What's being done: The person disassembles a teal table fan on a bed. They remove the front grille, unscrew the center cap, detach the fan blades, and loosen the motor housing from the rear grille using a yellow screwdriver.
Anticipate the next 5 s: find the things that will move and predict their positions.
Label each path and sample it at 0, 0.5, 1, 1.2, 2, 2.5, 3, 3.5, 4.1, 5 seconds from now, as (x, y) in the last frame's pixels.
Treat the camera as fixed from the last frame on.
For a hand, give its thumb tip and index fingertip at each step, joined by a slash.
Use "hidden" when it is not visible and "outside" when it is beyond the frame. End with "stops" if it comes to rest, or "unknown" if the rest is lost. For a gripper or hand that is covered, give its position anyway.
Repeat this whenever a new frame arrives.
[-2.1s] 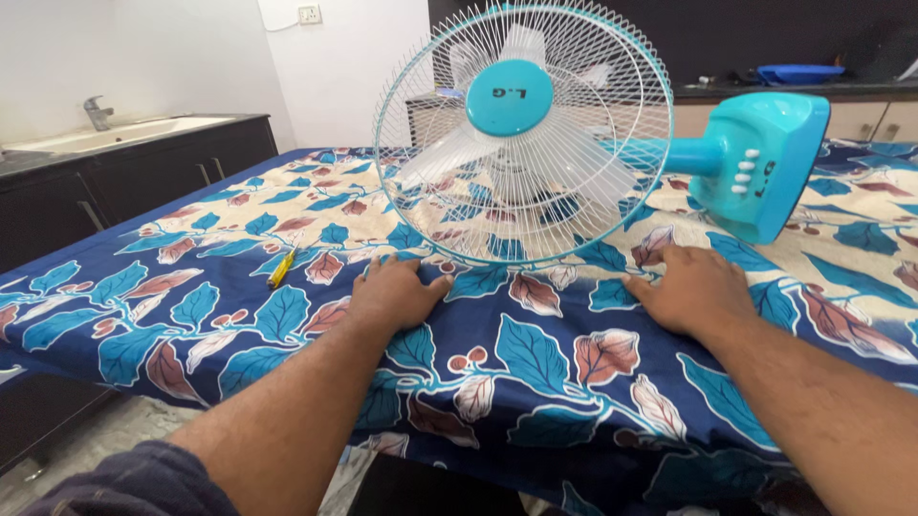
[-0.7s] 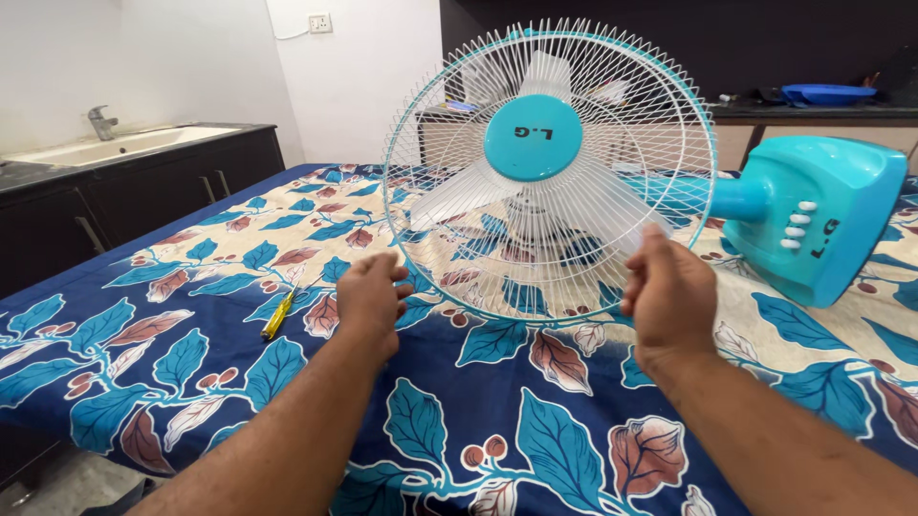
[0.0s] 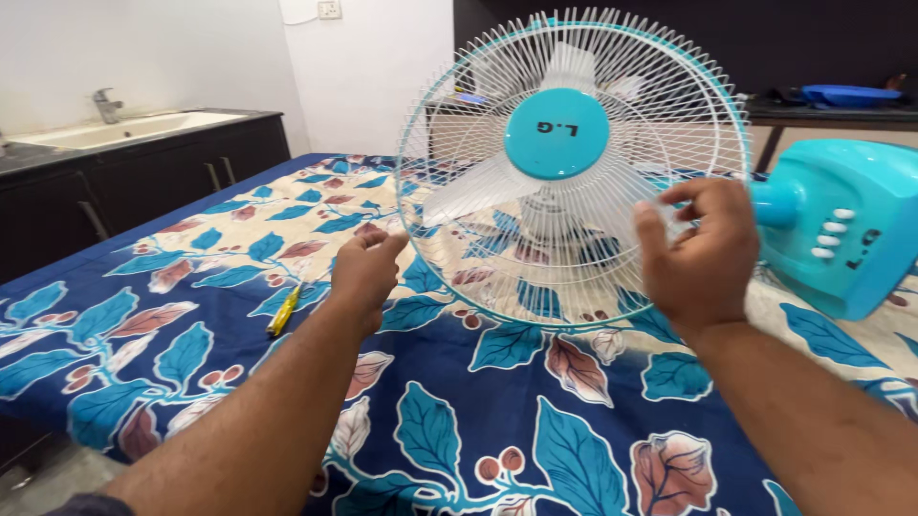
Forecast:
white wire front grille with teal cap: (559, 155) (553, 155) (556, 155) (551, 155) (557, 156) (552, 155) (531, 143) (537, 158) (514, 124) (185, 239)
left hand: (403, 239)/(392, 241) (434, 209)/(399, 220) (402, 218)/(430, 241) (411, 256)/(455, 262) (500, 315)/(502, 307) (500, 312)/(500, 307) (494, 303)/(497, 299) (382, 265)/(426, 265) (372, 249)/(397, 261) (129, 347)/(148, 327)
right hand: (645, 212)/(668, 209) (704, 205)/(722, 220) (701, 205)/(738, 210) (671, 224)/(717, 198) (540, 336)/(566, 298) (517, 352)/(545, 311) (506, 343)/(528, 307) (509, 357)/(533, 296) (530, 375)/(520, 291) (488, 378)/(477, 341)

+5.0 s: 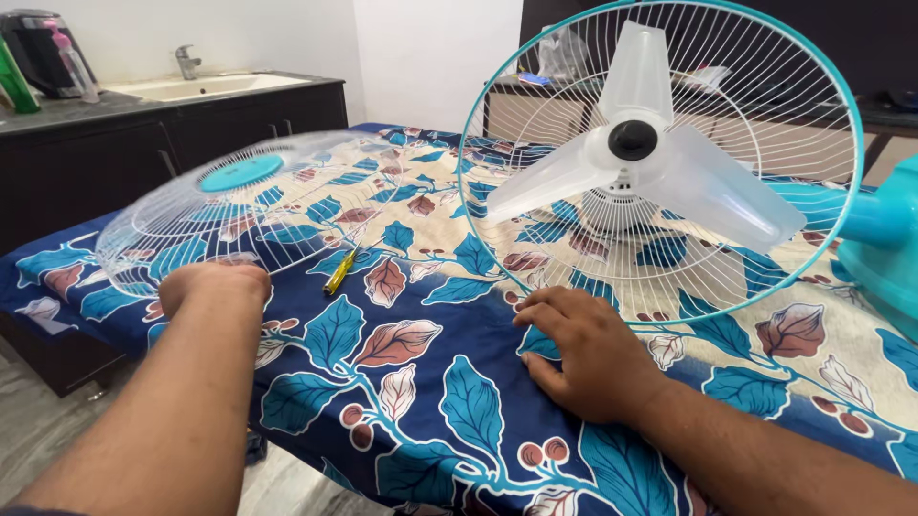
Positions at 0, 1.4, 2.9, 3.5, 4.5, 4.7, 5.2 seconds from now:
white wire front grille with teal cap: (244, 193) (276, 224) stops
teal table fan: (703, 179) (719, 171) (733, 158) (526, 173) stops
left hand: (189, 288)/(206, 272) (460, 197)/(452, 213) (526, 188)/(531, 180) (496, 197)/(498, 199) (254, 225)/(260, 219) (203, 250)/(191, 239) (214, 267)/(175, 251)
right hand: (528, 362)/(520, 323) (811, 246)/(870, 223) (910, 223)/outside (866, 234)/outside (398, 291)/(408, 255) (363, 296)/(368, 254) (307, 316)/(300, 253)

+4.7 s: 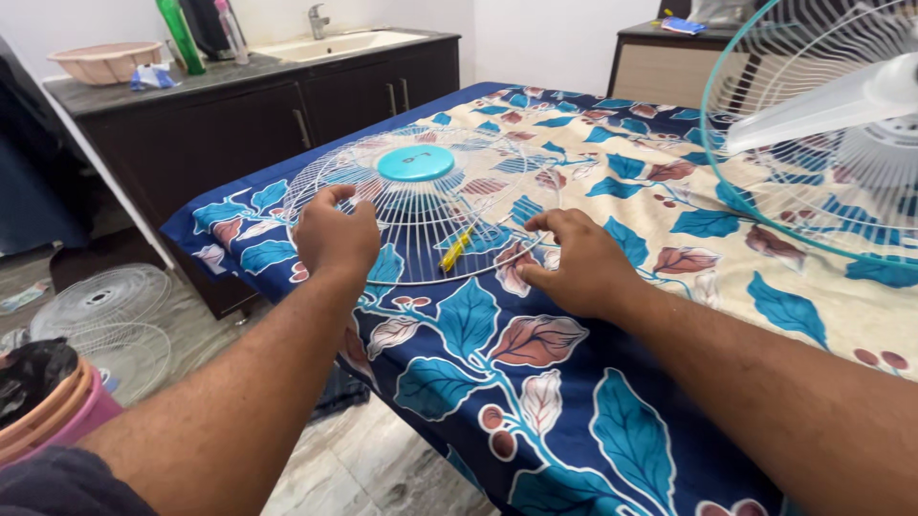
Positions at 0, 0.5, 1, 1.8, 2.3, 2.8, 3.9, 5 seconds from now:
white wire front grille with teal cap: (419, 189) (419, 189) (422, 189) (426, 145) (531, 67) (685, 69) (724, 348) (736, 374)
yellow screwdriver: (458, 248) (458, 248) (458, 248) (458, 248) (458, 248) (452, 233) (514, 203) outside
left hand: (367, 208)/(355, 197) (374, 227)/(339, 208) (317, 186)/(298, 200) (300, 121)/(334, 125) (447, 30)/(443, 7) (447, 238)/(435, 241) (500, 195)/(518, 212) (772, 371)/(822, 313)
right hand: (524, 272)/(530, 227) (462, 287)/(458, 219) (453, 281)/(467, 242) (514, 211)/(533, 139) (703, 108)/(697, 65) outside outside outside

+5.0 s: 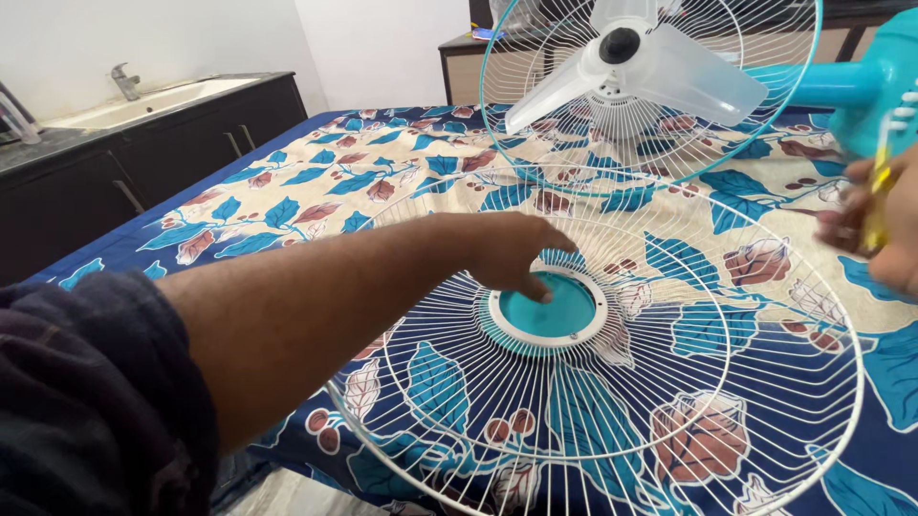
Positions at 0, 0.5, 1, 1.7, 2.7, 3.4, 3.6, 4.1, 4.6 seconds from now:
white wire front grille with teal cap: (551, 312) (544, 309) (532, 302) (534, 294) (552, 301) (549, 301) (556, 301) stops
yellow screwdriver: (878, 193) (809, 246) (810, 271) (800, 240) (830, 240) (824, 249) (832, 245) (863, 161) (650, 239)
left hand: (548, 302)/(577, 246) (533, 308)/(539, 255) (480, 241)/(451, 238) (337, 217)/(344, 260) (351, 238)/(355, 267) (503, 340)/(540, 322) (511, 340)/(544, 327) (519, 344)/(541, 326) (525, 322)/(537, 285)
right hand: (880, 163)/(839, 174) (793, 194)/(788, 239) (773, 204)/(767, 246) (767, 187)/(761, 242) (783, 197)/(758, 249) (792, 270)/(787, 254) (795, 268)/(781, 267) (817, 176)/(840, 201) (676, 255)/(667, 237)

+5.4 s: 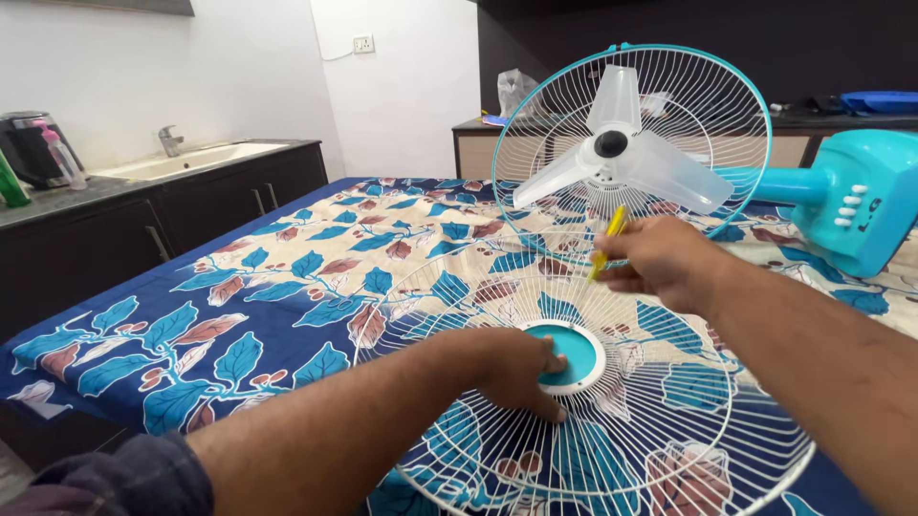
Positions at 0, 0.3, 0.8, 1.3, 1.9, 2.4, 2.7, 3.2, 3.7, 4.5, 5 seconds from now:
yellow screwdriver: (607, 244) (600, 251) (591, 266) (585, 268) (580, 265) (577, 269) (573, 272) (583, 267) (582, 269) (571, 270) (572, 272)
left hand: (564, 420)/(562, 361) (562, 425)/(561, 365) (560, 427)/(555, 370) (563, 429)/(556, 375) (563, 427)/(558, 372) (566, 427)/(558, 371) (567, 426)/(559, 370) (568, 426)/(561, 371) (567, 422)/(560, 368) (588, 270)/(570, 255) (585, 266)/(578, 253)
right hand: (597, 239)/(595, 247) (586, 252)/(607, 217) (581, 274)/(596, 236) (576, 274)/(587, 234) (569, 273)/(579, 236) (566, 263)/(567, 231) (561, 273)/(563, 241) (561, 270)/(588, 242) (566, 268)/(567, 248) (564, 273)/(566, 275) (568, 290)/(562, 285)

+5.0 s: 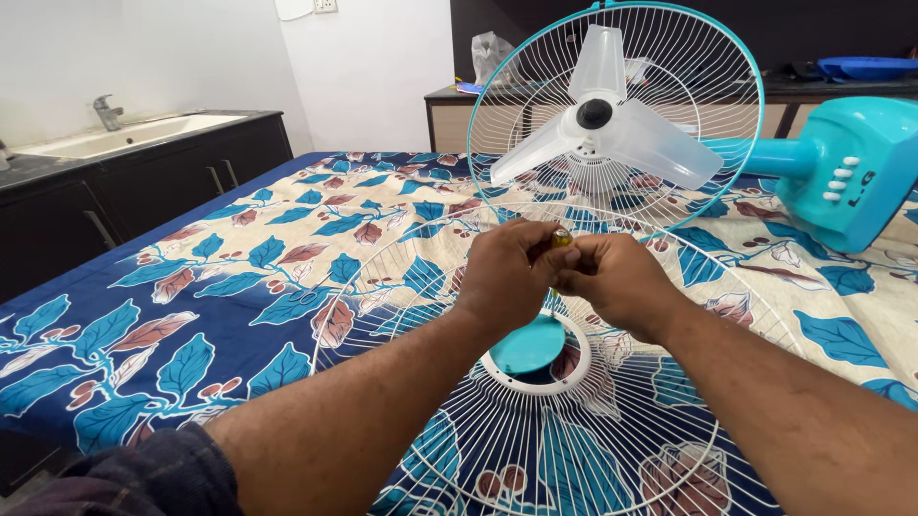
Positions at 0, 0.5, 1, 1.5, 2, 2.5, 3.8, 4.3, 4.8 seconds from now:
yellow screwdriver: (558, 258) (559, 256) (547, 258) (551, 267) (546, 264) (547, 271) (546, 265) (649, 178) (748, 258)
left hand: (573, 252)/(564, 238) (564, 250)/(571, 220) (559, 251)/(545, 231) (566, 246)/(575, 226) (557, 257)/(544, 243) (555, 255)/(548, 235) (552, 238)/(553, 211) (551, 320)/(553, 295) (541, 320)/(538, 320)
right hand: (553, 276)/(546, 271) (548, 277)/(544, 273) (541, 285)/(530, 283) (546, 275)/(536, 274) (538, 285)/(540, 278) (548, 285)/(531, 281) (545, 268)/(538, 264) (631, 181)/(627, 192) (725, 260)/(721, 302)

